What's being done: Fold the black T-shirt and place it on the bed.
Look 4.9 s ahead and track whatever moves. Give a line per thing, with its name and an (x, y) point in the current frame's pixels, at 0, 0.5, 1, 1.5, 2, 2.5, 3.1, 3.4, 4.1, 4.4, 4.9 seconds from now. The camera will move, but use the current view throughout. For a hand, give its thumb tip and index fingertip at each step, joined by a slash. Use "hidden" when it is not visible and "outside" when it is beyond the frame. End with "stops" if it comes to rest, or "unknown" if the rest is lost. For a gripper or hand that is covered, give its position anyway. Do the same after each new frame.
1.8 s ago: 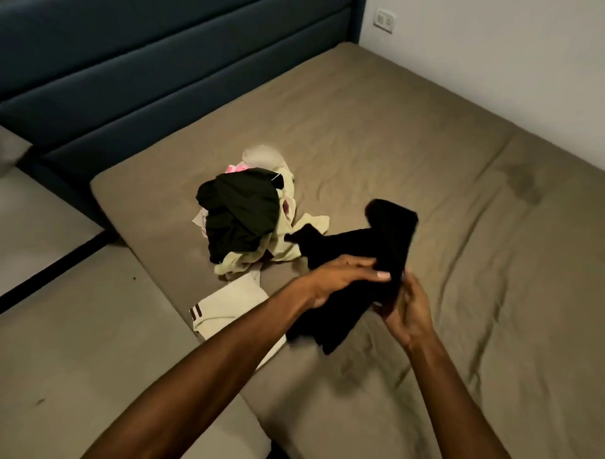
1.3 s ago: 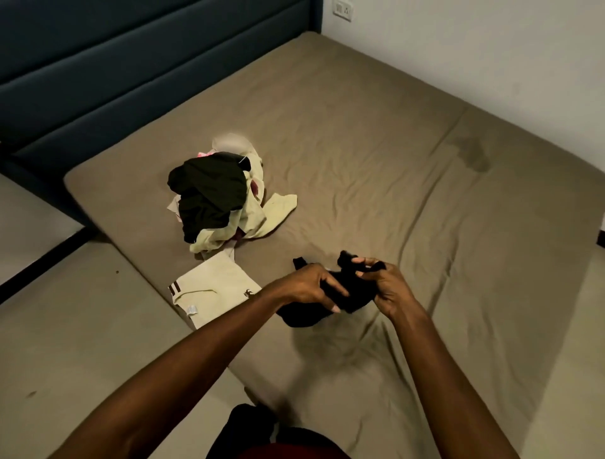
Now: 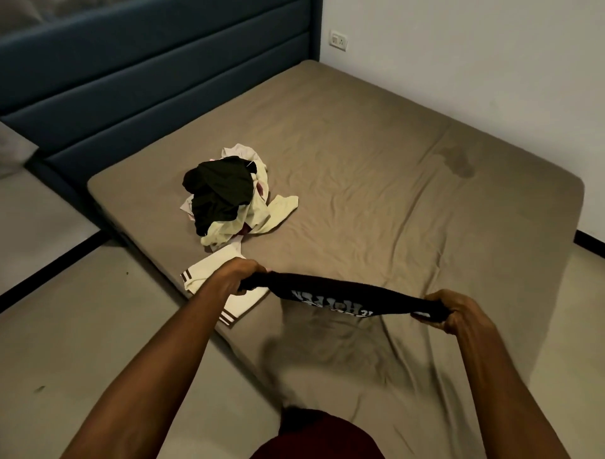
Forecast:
black T-shirt with white lettering: (336, 296) (346, 324) (347, 265) (347, 177) (352, 262) (362, 283) (361, 284) (364, 281) (358, 262) (363, 254) (366, 252)
left hand: (268, 274)/(260, 279) (263, 282)/(261, 281) (264, 222)/(264, 224) (265, 156)/(265, 156) (297, 295)/(296, 295) (299, 328)/(300, 330) (303, 327)/(298, 329) (324, 298)/(324, 294) (390, 215)/(384, 208) (402, 212)/(389, 215) (407, 210)/(404, 211)
right hand: (418, 301)/(416, 298) (443, 338)/(438, 334) (450, 256)/(436, 239) (445, 154)/(449, 145) (429, 283)/(425, 273) (427, 304)/(430, 311) (425, 305)/(430, 308) (417, 267)/(416, 263) (405, 226)/(407, 224) (397, 232)/(406, 219) (402, 227)/(409, 221)

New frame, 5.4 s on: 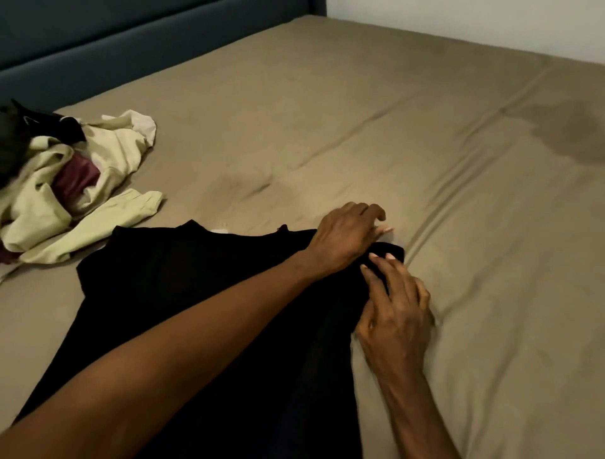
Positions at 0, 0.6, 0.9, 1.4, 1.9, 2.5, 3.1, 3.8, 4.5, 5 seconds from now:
black T-shirt with white lettering: (236, 355) (217, 381) (208, 368) (207, 353) (215, 343) (230, 339) (196, 415) stops
left hand: (386, 227)/(377, 219) (109, 313)/(97, 280) (98, 276)/(87, 273) (88, 276)/(88, 282) (80, 262)/(91, 275) (88, 243)/(88, 254) outside outside outside outside
right hand: (374, 293)/(368, 265) (332, 290)/(362, 257) (209, 297)/(231, 269) (91, 269)/(103, 241) (88, 265)/(118, 235) (87, 283)/(122, 237) (18, 439)/(67, 375) outside outside (17, 435)/(60, 375)

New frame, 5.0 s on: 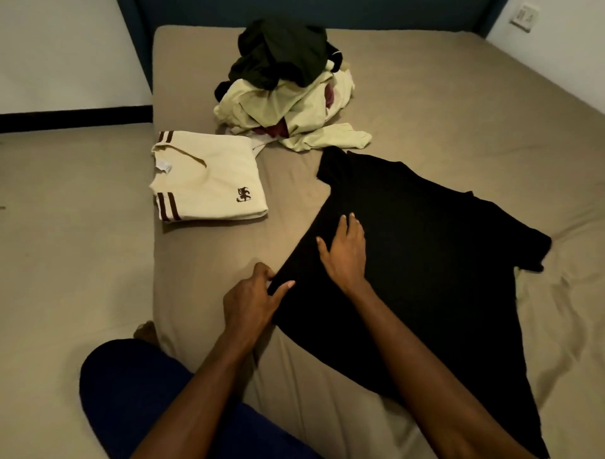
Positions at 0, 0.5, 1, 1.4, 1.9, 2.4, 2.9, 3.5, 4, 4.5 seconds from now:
black T-shirt with white lettering: (416, 279) (410, 280) (420, 276) (426, 289) (427, 287) (429, 284) (435, 290) stops
left hand: (292, 278)/(271, 276) (300, 272)/(275, 278) (320, 281)/(315, 271) (366, 322)/(370, 297) (389, 335)/(395, 309) (399, 312)/(388, 293) (387, 319)/(363, 266) (381, 352)/(340, 286) (368, 389)/(344, 301) (502, 431)/(489, 407)
right hand: (320, 238)/(346, 217) (325, 173)/(341, 166) (379, 152)/(378, 154) (422, 201)/(425, 197) (441, 195)/(438, 195) (420, 197)/(442, 181) (374, 184)/(392, 174) (343, 261)/(368, 240) (344, 327)/(355, 293) (515, 393)/(534, 391)

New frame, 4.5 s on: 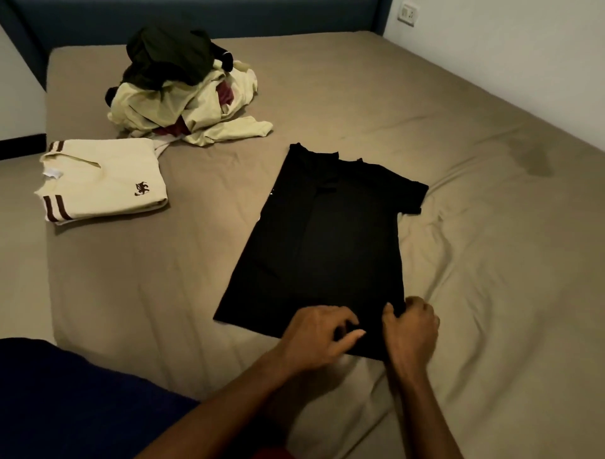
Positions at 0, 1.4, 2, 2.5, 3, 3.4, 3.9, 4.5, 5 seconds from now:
black T-shirt with white lettering: (326, 248) (317, 240) (299, 240) (300, 236) (302, 237) stops
left hand: (363, 333)/(358, 319) (348, 279)/(345, 297) (276, 301)/(281, 304) (259, 305)/(263, 312) (317, 308)/(298, 267) (330, 323)/(298, 266) (324, 300)/(300, 269) (294, 274)/(293, 264) (292, 272)/(292, 261)

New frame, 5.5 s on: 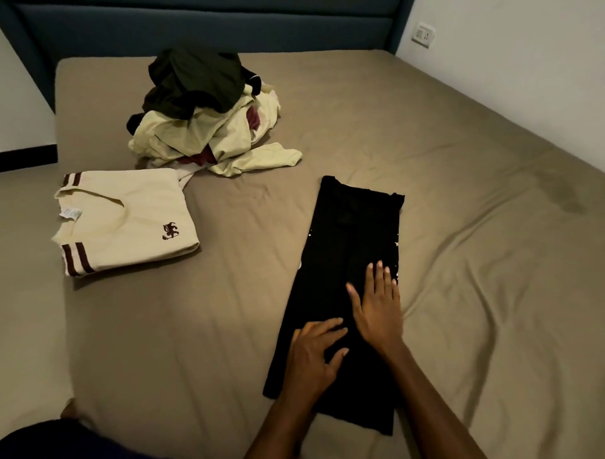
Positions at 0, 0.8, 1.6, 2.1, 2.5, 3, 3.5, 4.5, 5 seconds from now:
black T-shirt with white lettering: (345, 289) (346, 287) (349, 260) (333, 318) (330, 331) (330, 331) (330, 331) (343, 273) (340, 289)
left hand: (346, 348)/(346, 329) (285, 343)/(306, 334) (308, 277)/(307, 279) (276, 354)/(269, 343) (274, 370)/(259, 338) (305, 363)/(300, 314) (260, 364)/(272, 318) (318, 227)/(307, 253) (294, 270)/(291, 282)
right hand: (352, 285)/(374, 267) (382, 351)/(366, 341) (395, 300)/(385, 304) (389, 390)/(402, 366) (389, 419)/(408, 391) (328, 359)/(355, 327) (399, 398)/(378, 357) (391, 267)/(379, 277) (384, 302)/(382, 303)

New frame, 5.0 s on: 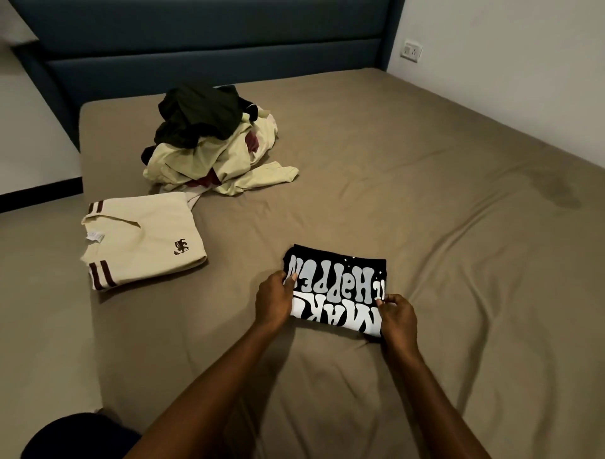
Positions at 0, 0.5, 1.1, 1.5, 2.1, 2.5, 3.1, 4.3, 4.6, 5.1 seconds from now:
black T-shirt with white lettering: (337, 292) (325, 346) (322, 344) (328, 344) (304, 339) (303, 338) (291, 323) (143, 234) stops
left hand: (293, 275)/(291, 287) (272, 334)/(262, 336) (303, 331)/(284, 299) (291, 329)/(266, 311) (283, 282)/(276, 271) (265, 327)/(249, 337) (266, 315)/(255, 303) (121, 232)/(86, 217) (133, 226)/(113, 215) (138, 223)/(126, 221)
right hand: (377, 301)/(376, 302) (380, 354)/(390, 346) (341, 332)/(361, 302) (350, 311)/(374, 295) (349, 336)/(364, 343) (314, 306)/(315, 294) (313, 309)/(301, 282) (174, 225)/(180, 209) (138, 224)/(151, 210) (175, 180)/(176, 161)

